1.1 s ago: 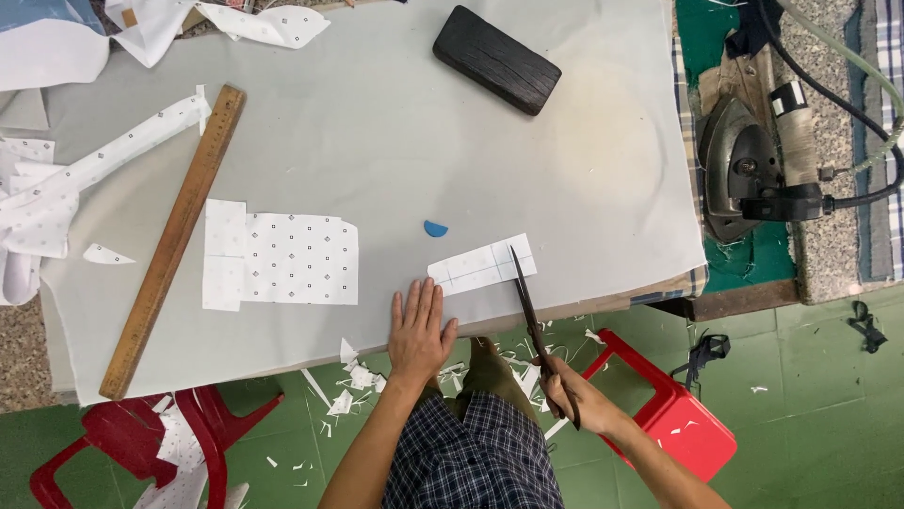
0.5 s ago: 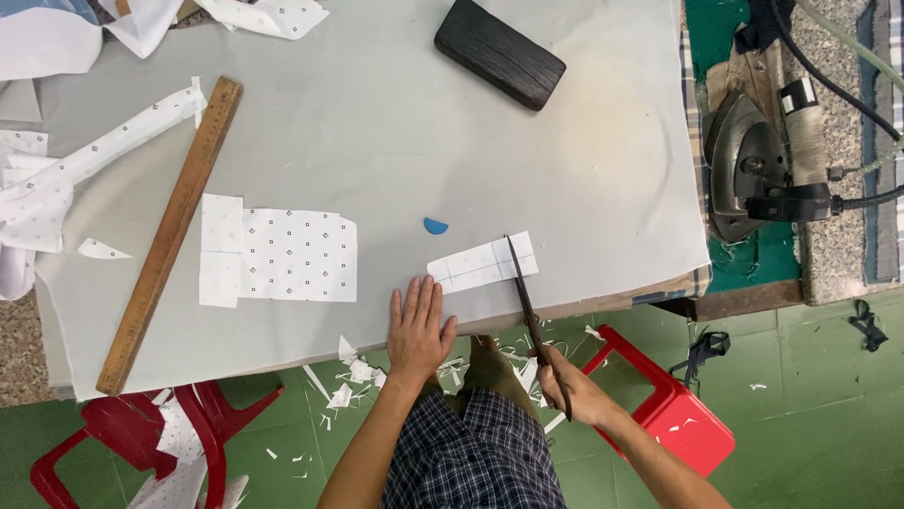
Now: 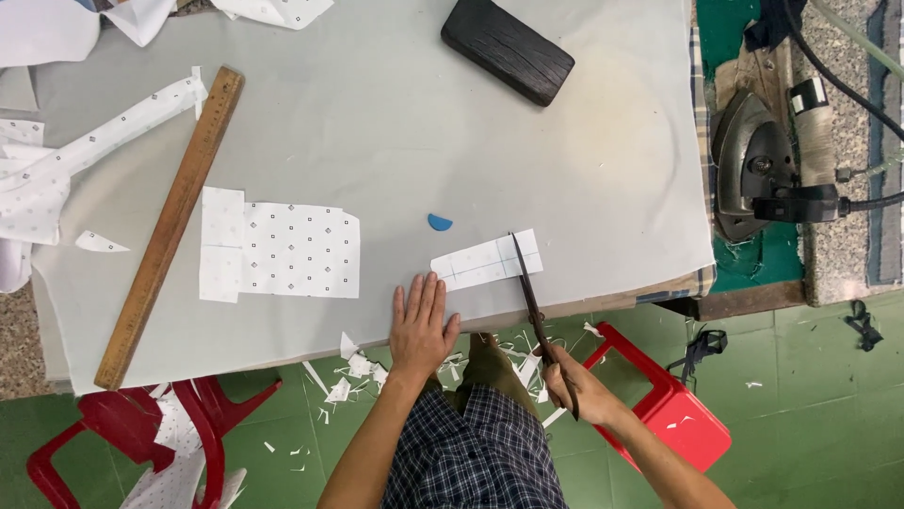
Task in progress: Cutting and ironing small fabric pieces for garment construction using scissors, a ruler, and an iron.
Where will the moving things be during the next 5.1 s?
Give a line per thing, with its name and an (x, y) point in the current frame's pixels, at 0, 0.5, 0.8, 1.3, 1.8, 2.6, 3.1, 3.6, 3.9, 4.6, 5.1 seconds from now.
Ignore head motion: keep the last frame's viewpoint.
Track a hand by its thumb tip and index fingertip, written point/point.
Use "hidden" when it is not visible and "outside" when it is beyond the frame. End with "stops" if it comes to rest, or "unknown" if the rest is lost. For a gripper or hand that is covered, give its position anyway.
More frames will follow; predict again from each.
large dark tailor's scissors: (537, 318) (600, 313) (583, 320) (532, 340) (486, 344) (493, 310) (429, 300) (414, 313) (412, 297) stops
white fabric strip with blue lines: (476, 264) (477, 265) (494, 262) (400, 298) (406, 297) (309, 266) (295, 273) (196, 222) (226, 235) (290, 234) (270, 248)
white rectangular fabric strip: (220, 245) (220, 245) (220, 245) (220, 245) (220, 245) (220, 245) (220, 245) (147, 233) (146, 249) stops
small white fabric offcut: (530, 252) (630, 233) stops
left hand: (458, 314)/(442, 281) (451, 288)/(444, 269) (491, 270)/(479, 251) (386, 305)/(386, 290) (396, 312)/(395, 302) (293, 266)/(298, 259) (288, 266)/(277, 272) (174, 225)/(187, 218) (225, 243)/(247, 234) (259, 244)/(263, 258) (272, 264)/(266, 263)
right hand: (545, 368)/(531, 360) (580, 361)/(572, 350) (568, 376)/(563, 356) (533, 398)/(532, 385) (508, 392)/(495, 383) (507, 361)/(503, 349) (413, 348)/(423, 339) (389, 363)/(406, 352) (390, 348)/(408, 336) (390, 340)/(406, 336) (388, 339)/(406, 335)

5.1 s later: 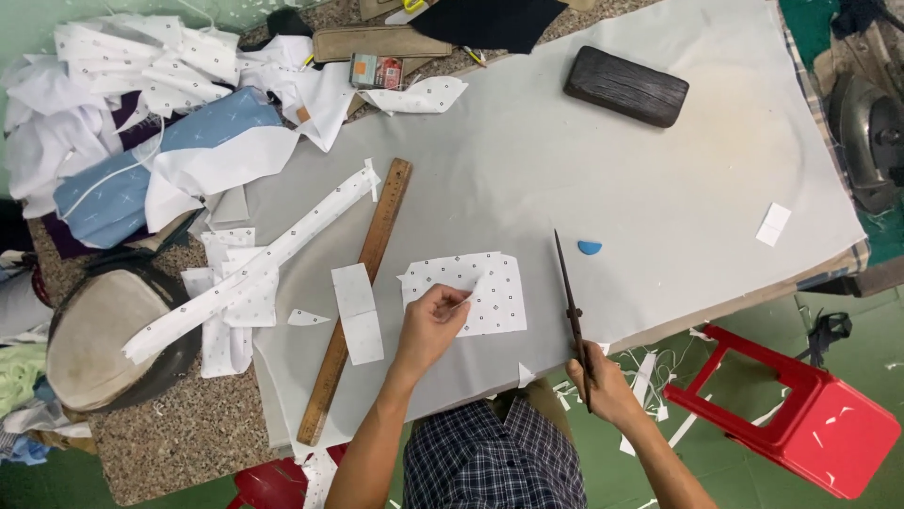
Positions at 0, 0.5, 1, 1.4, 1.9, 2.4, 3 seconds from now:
large dark tailor's scissors: (573, 314) (570, 314) (571, 315) (572, 314) (574, 314) (571, 288) (512, 158)
white fabric strip with blue lines: (463, 293) (494, 299) (489, 294) (489, 293) (486, 294) (366, 320) (488, 266)
white rectangular fabric strip: (357, 314) (357, 314) (357, 314) (357, 314) (357, 314) (359, 286) (487, 315)
left hand: (467, 307)/(462, 307) (472, 279)/(468, 277) (473, 271)/(468, 272) (472, 270)/(467, 269) (476, 279)/(471, 280) (365, 301)/(336, 297) (486, 282)/(477, 275)
right hand: (569, 361)/(573, 356) (559, 361)/(571, 351) (559, 361)/(571, 350) (559, 360)/(571, 350) (564, 360)/(574, 350) (569, 336)/(579, 322) (558, 194)/(544, 169)

